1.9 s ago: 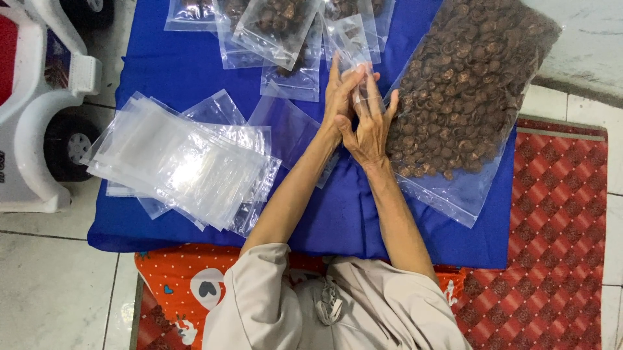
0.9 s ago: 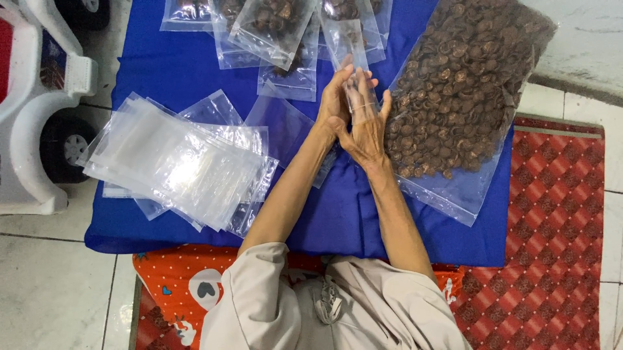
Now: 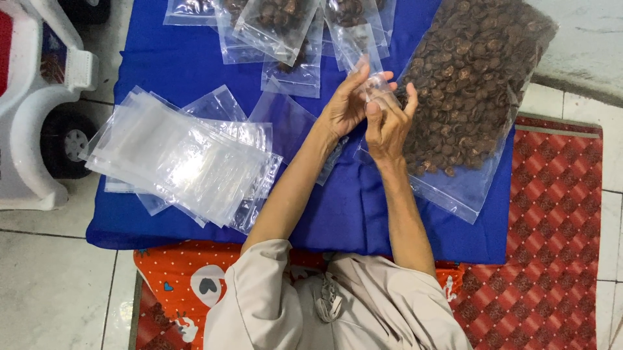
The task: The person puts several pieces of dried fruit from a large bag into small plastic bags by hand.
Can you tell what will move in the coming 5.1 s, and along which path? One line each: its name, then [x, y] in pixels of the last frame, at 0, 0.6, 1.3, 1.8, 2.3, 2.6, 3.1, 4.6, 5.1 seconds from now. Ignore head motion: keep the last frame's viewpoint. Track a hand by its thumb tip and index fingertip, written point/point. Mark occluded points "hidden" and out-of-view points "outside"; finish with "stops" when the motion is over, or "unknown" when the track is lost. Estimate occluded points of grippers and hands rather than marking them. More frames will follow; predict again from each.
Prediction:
small clear zip bag: [364, 60] [371, 72] [374, 74] stops
right hand: [373, 105]/[361, 93] [391, 191]/[383, 187] [415, 175]/[415, 157] [397, 178]/[400, 159] [413, 181]/[416, 165] [394, 175]/[405, 159] [399, 171]/[403, 157] [399, 172]/[406, 165] [400, 180]/[403, 174]

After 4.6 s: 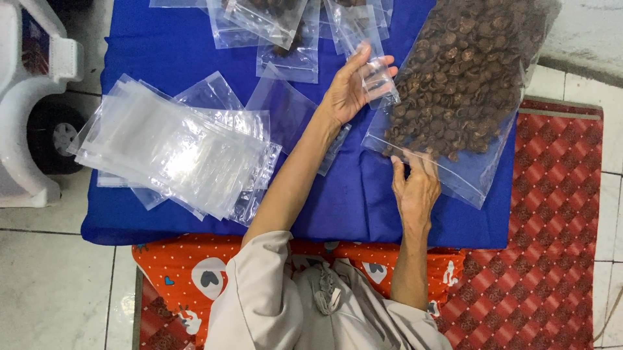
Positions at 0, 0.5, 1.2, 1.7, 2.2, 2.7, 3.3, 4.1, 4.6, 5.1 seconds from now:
brown dried fruit piece: [397, 156] [404, 166] [380, 109] [369, 65] [363, 47] stops
left hand: [368, 52]/[371, 48] [366, 52]/[371, 45] [366, 53]/[373, 49] [368, 52]/[377, 52] [367, 52]/[376, 54] [369, 54]/[378, 51] [371, 54]/[379, 52] stops
right hand: [396, 158]/[403, 151] [397, 166]/[401, 161] [380, 113]/[383, 107] [385, 112]/[390, 91] [406, 176]/[410, 162] [412, 163]/[422, 146] [408, 156]/[412, 136] [409, 149]/[410, 136] [393, 150]/[397, 134] [393, 150]/[398, 135]

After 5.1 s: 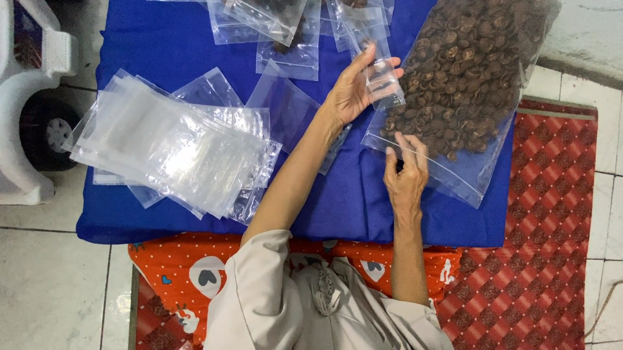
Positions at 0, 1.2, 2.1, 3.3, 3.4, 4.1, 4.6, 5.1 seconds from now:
right hand: [393, 148]/[398, 133] [399, 148]/[400, 136] [405, 156]/[399, 150] [383, 161]/[414, 138] [382, 158]/[411, 135] [409, 171]/[416, 144] [406, 165]/[406, 137] [399, 163]/[397, 139]

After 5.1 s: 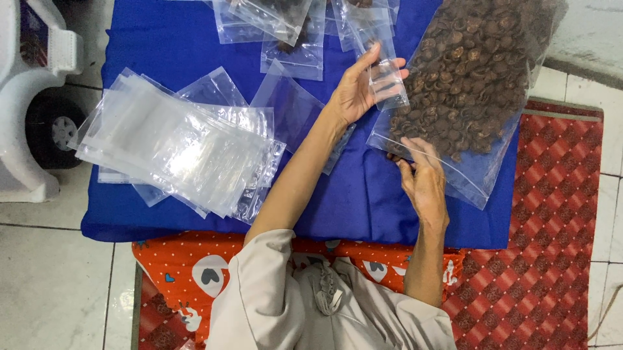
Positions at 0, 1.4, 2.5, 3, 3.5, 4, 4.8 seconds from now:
small bunch of brown dried fruit pieces: [395, 157] [395, 157] [396, 161] [389, 166] [383, 172] [384, 152] [398, 113]
right hand: [401, 163]/[400, 139] [393, 160]/[402, 135] [392, 164]/[400, 151] [385, 169]/[391, 156] [378, 176]/[386, 161] [378, 156]/[386, 142] [392, 120]/[403, 101]

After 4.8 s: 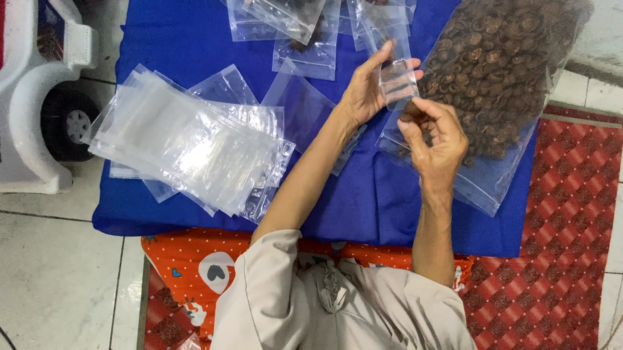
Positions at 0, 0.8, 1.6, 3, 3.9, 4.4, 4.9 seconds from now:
brown dried fruit piece: [383, 43] [383, 42] [396, 44] hidden hidden hidden hidden
small bunch of brown dried fruit pieces: [411, 113] [434, 110] [418, 112] [399, 75] stops
left hand: [387, 49]/[398, 43] [388, 47]/[396, 48] [393, 53]/[407, 47] [398, 60]/[407, 50] stops
right hand: [404, 120]/[416, 100] [426, 111]/[444, 95] [409, 118]/[427, 103] [414, 123]/[409, 96] [420, 173]/[428, 153] [411, 161]/[411, 148] [434, 171]/[436, 151]

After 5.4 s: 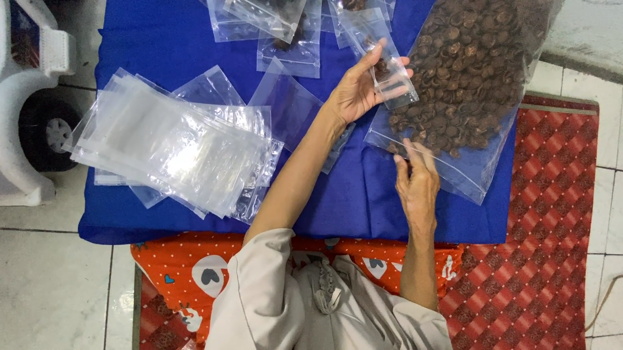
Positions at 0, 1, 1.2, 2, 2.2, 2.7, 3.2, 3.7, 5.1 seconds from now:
brown dried fruit piece: hidden [402, 156] [400, 160] [404, 111] [399, 103] [397, 101] [398, 104] [399, 93] [402, 93]
right hand: [398, 157]/[405, 138] [401, 157]/[401, 145] [400, 161]/[402, 148] [403, 113]/[408, 100] [397, 104]/[404, 93] [398, 105]/[406, 90] [404, 116]/[409, 101] [414, 174]/[418, 157] [406, 157]/[404, 141]

